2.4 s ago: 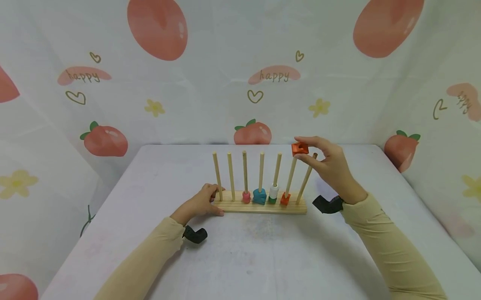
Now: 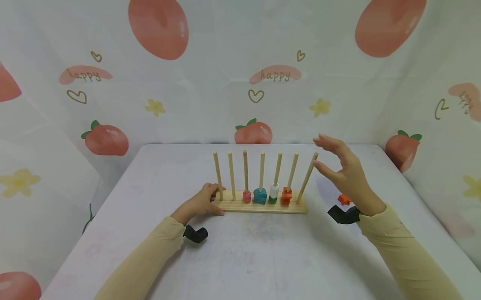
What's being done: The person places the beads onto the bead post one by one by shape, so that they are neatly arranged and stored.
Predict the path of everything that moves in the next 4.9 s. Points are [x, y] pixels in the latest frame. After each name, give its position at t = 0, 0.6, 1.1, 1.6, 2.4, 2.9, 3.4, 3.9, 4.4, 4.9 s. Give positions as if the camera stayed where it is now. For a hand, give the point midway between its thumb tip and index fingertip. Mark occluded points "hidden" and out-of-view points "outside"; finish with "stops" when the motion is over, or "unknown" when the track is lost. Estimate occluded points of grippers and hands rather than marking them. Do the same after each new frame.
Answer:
orange star-shaped bead: [344, 199] [344, 199] [344, 199] [344, 199] [344, 198] [344, 199] [344, 200] [344, 198] [343, 190] [341, 183]
right hand: [316, 151] [333, 163] [334, 176] [338, 182] [336, 198] [340, 202] [341, 203] [341, 202] [340, 192] [335, 184]

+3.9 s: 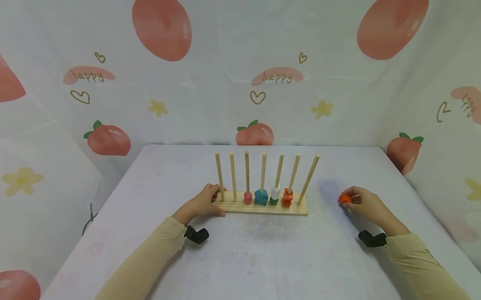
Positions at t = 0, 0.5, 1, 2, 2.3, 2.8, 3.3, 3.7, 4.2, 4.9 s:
orange star-shaped bead: [345, 200] [344, 191] [342, 185] [332, 175] [329, 165] [317, 154] [310, 150] [305, 149] [302, 151] [294, 174]
right hand: [343, 204] [341, 194] [337, 186] [327, 179] [325, 168] [316, 156] [307, 149] [302, 147] [298, 149] [297, 151]

